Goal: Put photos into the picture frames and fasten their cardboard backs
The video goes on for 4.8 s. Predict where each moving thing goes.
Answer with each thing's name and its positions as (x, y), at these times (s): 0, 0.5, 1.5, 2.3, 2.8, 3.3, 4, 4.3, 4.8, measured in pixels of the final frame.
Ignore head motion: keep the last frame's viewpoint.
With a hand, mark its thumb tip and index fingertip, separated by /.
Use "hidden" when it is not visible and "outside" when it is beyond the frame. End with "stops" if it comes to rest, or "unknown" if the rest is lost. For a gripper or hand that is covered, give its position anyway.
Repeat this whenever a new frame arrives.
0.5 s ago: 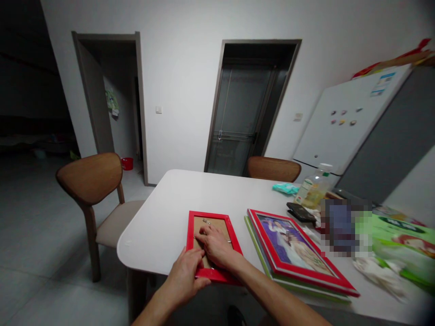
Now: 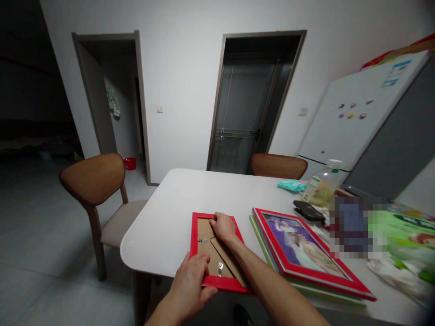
red picture frame: (217, 248) (221, 254) (308, 237) (240, 214) (221, 204) (220, 205) (245, 223) stops
wedding photo with white backing sheets: hidden hidden (310, 237) (241, 212) (222, 202) (220, 203) (250, 216) stops
red picture frame: (303, 247) (303, 247) (303, 247) (239, 236) (222, 224) (220, 226) (241, 235) stops
light blue picture frame: hidden hidden hidden (241, 242) (223, 228) (221, 229) hidden hidden hidden
green picture frame: (311, 294) (311, 294) (311, 294) (239, 246) (222, 232) (220, 232) (250, 246) stops
left hand: (213, 292)/(211, 259) (222, 307)/(222, 272) (297, 263)/(283, 237) (210, 237)/(213, 213) (201, 232)/(200, 213) (203, 230)/(201, 219) (240, 192)/(219, 156) (241, 204)/(217, 172) (216, 164)/(232, 197)
right hand: (211, 220)/(213, 223) (217, 219)/(216, 223) (328, 233)/(321, 223) (258, 222)/(253, 210) (238, 209)/(234, 201) (238, 213)/(236, 203) (240, 191)/(256, 155) (242, 200)/(248, 174) (254, 167)/(247, 197)

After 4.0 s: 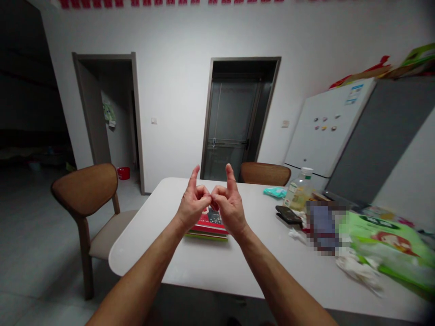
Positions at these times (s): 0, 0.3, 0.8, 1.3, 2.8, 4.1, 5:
red picture frame: (208, 222) (208, 222) (208, 222) (205, 211) (215, 280) (210, 262) (209, 261)
brown cardboard frame back: hidden hidden hidden hidden (214, 275) (209, 260) (208, 259)
left hand: (213, 198)/(198, 167) (215, 208)/(198, 181) (195, 174)/(208, 202) (197, 220)/(202, 237) (232, 323)/(232, 311) (190, 261)/(192, 245) (191, 260)/(193, 244)
right hand: (213, 197)/(227, 167) (217, 205)/(224, 182) (226, 177)/(221, 202) (208, 234)/(206, 227) (233, 257)/(228, 251) (210, 238)/(206, 239) (195, 248)/(194, 248)

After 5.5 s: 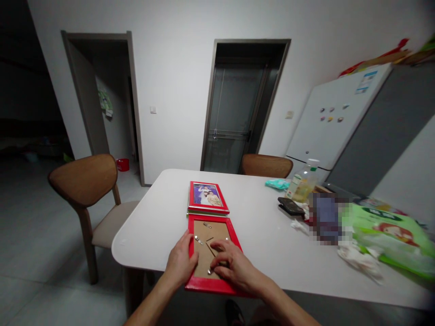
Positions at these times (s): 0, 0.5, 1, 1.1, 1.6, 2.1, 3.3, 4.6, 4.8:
red picture frame: (213, 253) (214, 254) (220, 256) (220, 256) (223, 251) (227, 251) (228, 254) stops
brown cardboard frame back: (213, 249) (214, 249) (200, 237) (185, 233) (164, 243) stops
wedding photo with white backing sheets: hidden hidden (220, 248) (220, 248) (220, 248) (220, 239) (195, 246) (195, 233) (207, 242)
left hand: (194, 251)/(196, 235) (198, 250)/(196, 237) (182, 230)/(183, 236) (170, 228)/(170, 234) (152, 238)/(148, 225) (234, 276)/(242, 252) (180, 271)/(185, 249) (186, 240)/(185, 231) (197, 250)/(192, 235)
right hand: (217, 271)/(212, 272) (220, 254)/(214, 235) (212, 241)/(210, 227) (223, 238)/(221, 227) (242, 242)/(240, 227) (239, 235)/(241, 218) (245, 241)/(243, 233) (215, 231)/(210, 235) (227, 233)/(226, 226)

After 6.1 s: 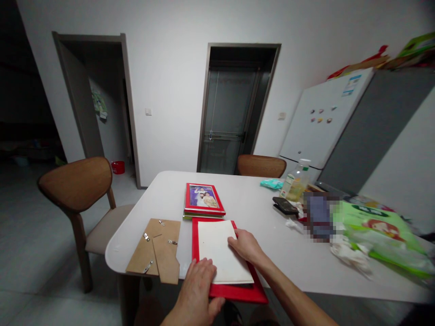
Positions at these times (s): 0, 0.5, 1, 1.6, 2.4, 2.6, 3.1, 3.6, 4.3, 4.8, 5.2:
brown cardboard frame back: (156, 248) (156, 248) (156, 248) (162, 244) (220, 251) (221, 252) (219, 251) (219, 252) (221, 253) (220, 253) (217, 255)
left hand: (220, 300)/(221, 270) (219, 306)/(219, 269) (184, 292)/(190, 260) (149, 269)/(153, 252) (216, 284)/(214, 271) (224, 309)/(216, 272) (216, 304)/(211, 282) stops
right hand: (233, 238)/(231, 238) (233, 244)/(236, 244) (222, 243)/(221, 234) (168, 263)/(169, 238) (231, 268)/(225, 252) (231, 262)/(227, 252) (230, 281)/(221, 278) (229, 277)/(220, 260) (237, 247)/(231, 250) (236, 246)/(232, 250) (225, 245)/(219, 241)

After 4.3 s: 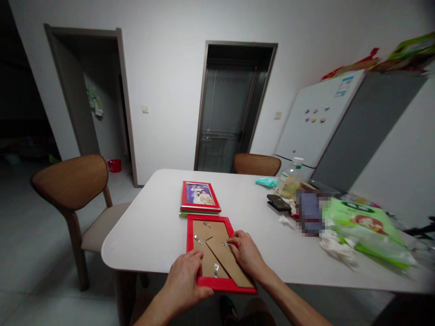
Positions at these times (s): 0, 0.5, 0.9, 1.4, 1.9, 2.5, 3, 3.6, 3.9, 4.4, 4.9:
red picture frame: (215, 250) (214, 250) (214, 252) (210, 251) (213, 251) (213, 253) (227, 226) (260, 233) stops
wedding photo with white backing sheets: hidden hidden hidden hidden hidden hidden (232, 223) (261, 231) (255, 233) (259, 234) (259, 234)
red picture frame: (200, 196) (200, 196) (200, 196) (200, 196) (200, 196) (200, 196) (200, 196) (200, 196) (200, 196) (197, 200) (214, 220)
left hand: (210, 297)/(204, 274) (208, 297)/(203, 276) (208, 299)/(203, 276) (208, 299)/(205, 269) (208, 297)/(204, 268) (218, 297)/(221, 271) (232, 247)/(220, 230) (247, 258)/(246, 244) (234, 253)/(231, 238) (195, 218)/(195, 218) (201, 251)/(203, 231)
right hand: (232, 242)/(226, 245) (231, 242)/(227, 246) (220, 240)/(214, 237) (196, 247)/(198, 252) (205, 222)/(206, 226) (222, 223)/(219, 224) (234, 240)/(227, 233) (274, 230)/(270, 226) (259, 222)/(258, 218) (200, 218)/(197, 214) (229, 212)/(221, 204)

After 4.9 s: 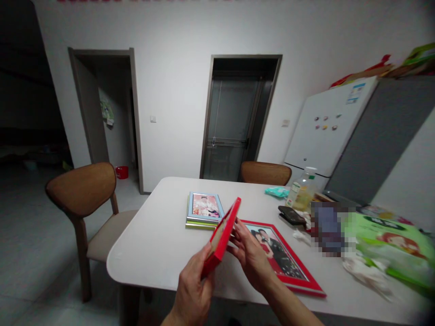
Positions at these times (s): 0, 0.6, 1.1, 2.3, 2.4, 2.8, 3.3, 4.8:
red picture frame: (223, 235) (212, 267) (215, 269) (210, 269) (212, 269) (212, 270) (216, 268) (222, 262)
brown cardboard frame back: (219, 234) (212, 264) (214, 266) (211, 266) (211, 268) (211, 268) (213, 264) (162, 260)
left hand: (210, 269)/(212, 246) (235, 316)/(245, 302) outside/(208, 297) (207, 325)/(203, 299) outside/(204, 300) (209, 325)/(205, 297) (209, 308)/(203, 271) (236, 285)/(236, 258)
right hand: (239, 226)/(230, 217) (237, 266)/(229, 250) (230, 255)/(227, 256) (198, 246)/(197, 250) (204, 241)/(204, 242) (208, 246)/(206, 237) (223, 275)/(217, 254) (232, 240)/(238, 222)

